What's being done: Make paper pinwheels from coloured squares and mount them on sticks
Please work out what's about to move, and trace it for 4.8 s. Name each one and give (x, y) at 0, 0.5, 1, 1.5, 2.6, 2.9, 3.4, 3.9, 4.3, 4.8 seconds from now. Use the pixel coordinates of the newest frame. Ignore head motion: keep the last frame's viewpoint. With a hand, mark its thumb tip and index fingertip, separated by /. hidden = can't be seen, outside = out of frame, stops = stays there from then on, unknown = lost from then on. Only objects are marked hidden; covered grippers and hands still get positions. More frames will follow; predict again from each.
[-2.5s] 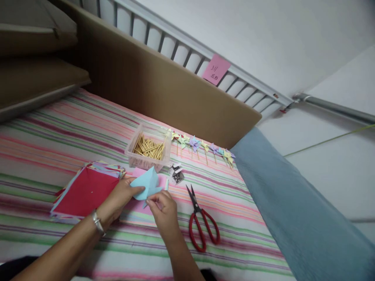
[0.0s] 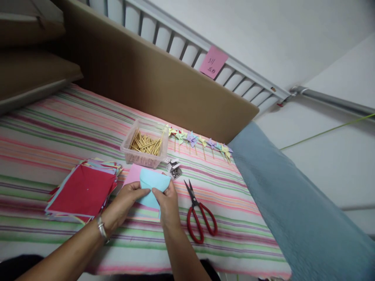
light blue paper pinwheel: (152, 187) (144, 181) (143, 181) (148, 184) (151, 188) (152, 200) (155, 198) (154, 193) (147, 189) (140, 182)
left hand: (153, 189)/(152, 189) (143, 180)/(143, 181) (142, 181)/(142, 181) (149, 189)/(145, 191) (147, 195)/(145, 196) (149, 207)/(150, 209) (153, 196)/(153, 193) (155, 193)/(156, 192) (147, 186)/(146, 186) (140, 181)/(141, 179)
right hand: (152, 188)/(159, 177) (157, 191)/(160, 176) (149, 196)/(143, 198) (152, 194)/(149, 195) (154, 196)/(156, 181) (155, 205)/(157, 177) (156, 200)/(158, 177) (155, 191)/(160, 176) (158, 190)/(164, 175) (153, 198)/(146, 197)

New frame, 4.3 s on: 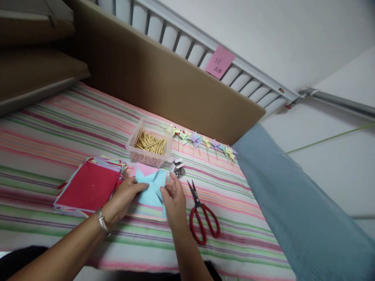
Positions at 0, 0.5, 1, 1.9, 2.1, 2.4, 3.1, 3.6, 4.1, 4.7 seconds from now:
light blue paper pinwheel: (151, 187) (145, 180) (150, 188) (149, 191) (150, 190) (151, 190) (156, 204) (160, 192) (154, 190) (153, 190)
left hand: (152, 185)/(151, 185) (145, 179)/(145, 178) (153, 188)/(152, 186) (154, 191)/(153, 190) (155, 190)/(154, 190) (154, 192)/(154, 190) (157, 206)/(156, 205) (160, 189)/(160, 188) (157, 188)/(157, 189) (155, 186)/(155, 186)
right hand: (162, 189)/(169, 174) (157, 196)/(150, 196) (155, 194)/(153, 195) (157, 193)/(155, 195) (157, 193)/(155, 195) (157, 194)/(156, 191) (161, 204)/(154, 191) (163, 190)/(167, 179) (157, 190)/(163, 180) (159, 187)/(162, 179)

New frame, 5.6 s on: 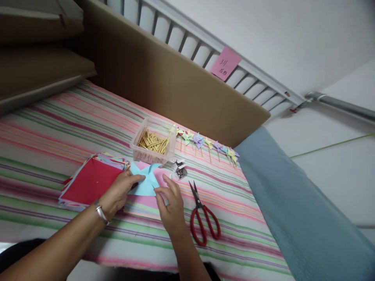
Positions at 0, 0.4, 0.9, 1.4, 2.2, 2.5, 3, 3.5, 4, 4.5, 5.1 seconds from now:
light blue paper pinwheel: (146, 179) (146, 180) (150, 186) (152, 189) (153, 190) (153, 185) (156, 189) (154, 185) (154, 187) (152, 182) (151, 179)
left hand: (148, 176)/(141, 178) (150, 179)/(145, 182) (155, 185)/(154, 184) (157, 187)/(156, 187) (159, 188)/(159, 186) (156, 184)/(155, 184) (158, 190)/(157, 189) (155, 184)/(154, 185) (156, 186)/(154, 188) (152, 178)/(151, 184) (154, 178)/(149, 183)
right hand: (160, 194)/(154, 191) (159, 195)/(153, 194) (158, 192)/(155, 193) (159, 191)/(157, 192) (160, 191)/(157, 192) (169, 184)/(171, 180) (157, 192)/(157, 189) (185, 174)/(181, 174) (179, 169)/(179, 171) (186, 171)/(182, 173) (172, 185)/(170, 186)

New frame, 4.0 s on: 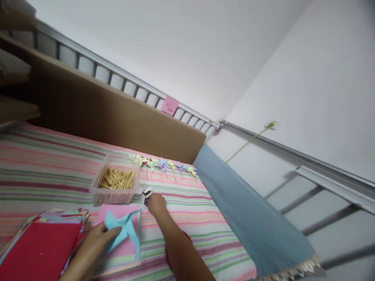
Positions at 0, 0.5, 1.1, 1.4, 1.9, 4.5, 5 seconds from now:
light blue paper pinwheel: (123, 228) (120, 223) (119, 219) (123, 221) (125, 224) (126, 228) (126, 229)
left hand: (125, 225)/(122, 229) (120, 219)/(119, 226) (122, 217)/(117, 225) (126, 219)/(126, 218) (129, 220)/(130, 217) unknown
right hand: (148, 200)/(149, 201) (155, 199)/(151, 202) (141, 217)/(139, 220) (130, 229)/(126, 232) (131, 227)/(126, 230) (129, 230)/(130, 227) (129, 231)/(130, 228)

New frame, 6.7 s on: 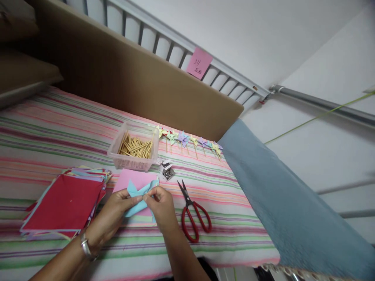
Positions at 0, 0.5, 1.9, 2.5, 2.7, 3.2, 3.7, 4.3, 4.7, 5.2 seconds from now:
light blue paper pinwheel: (141, 197) (141, 195) (140, 190) (137, 190) (136, 189) (138, 195) (138, 198) (145, 211) (141, 202) (142, 201)
wooden stick: hidden hidden hidden hidden hidden hidden hidden (158, 191) (150, 189) (147, 191)
small metal thumbtack: (144, 195) (144, 193) (141, 189) (138, 188) (137, 187) hidden hidden hidden hidden hidden
left hand: (145, 196)/(146, 195) (145, 195)/(147, 191) (141, 189)/(140, 191) (140, 186)/(137, 189) (138, 187)/(137, 190) (140, 194)/(137, 195) (140, 194)/(138, 197) (145, 208)/(145, 207) (142, 199)/(143, 201) (141, 197)/(143, 199)
right hand: (145, 197)/(146, 198) (147, 195)/(146, 195) (147, 193)/(147, 190) (161, 181)/(164, 177) (160, 163)/(160, 159) (130, 148)/(131, 147) (127, 131)/(126, 132) (156, 188)/(154, 188) (150, 192)/(150, 193) (147, 195)/(149, 194)

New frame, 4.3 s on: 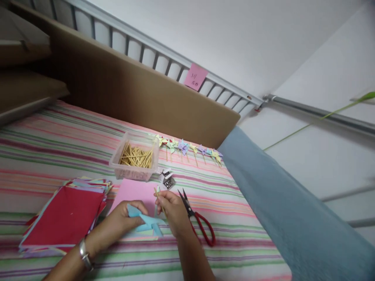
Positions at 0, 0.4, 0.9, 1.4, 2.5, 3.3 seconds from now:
light blue paper pinwheel: (146, 222) (143, 213) (144, 212) (143, 213) (143, 212) (143, 210)
wooden stick: (160, 201) (152, 200) (149, 202) (147, 203) (147, 203) hidden
left hand: (147, 220)/(147, 219) (144, 210)/(145, 213) (143, 208)/(145, 210) (141, 207)/(144, 208) (141, 205)/(143, 207) (140, 206)/(140, 208)
right hand: (157, 198)/(155, 198) (152, 203)/(152, 203) (149, 205)/(151, 205) (148, 205)/(151, 205) (147, 206)/(150, 206) (148, 209)/(150, 208)

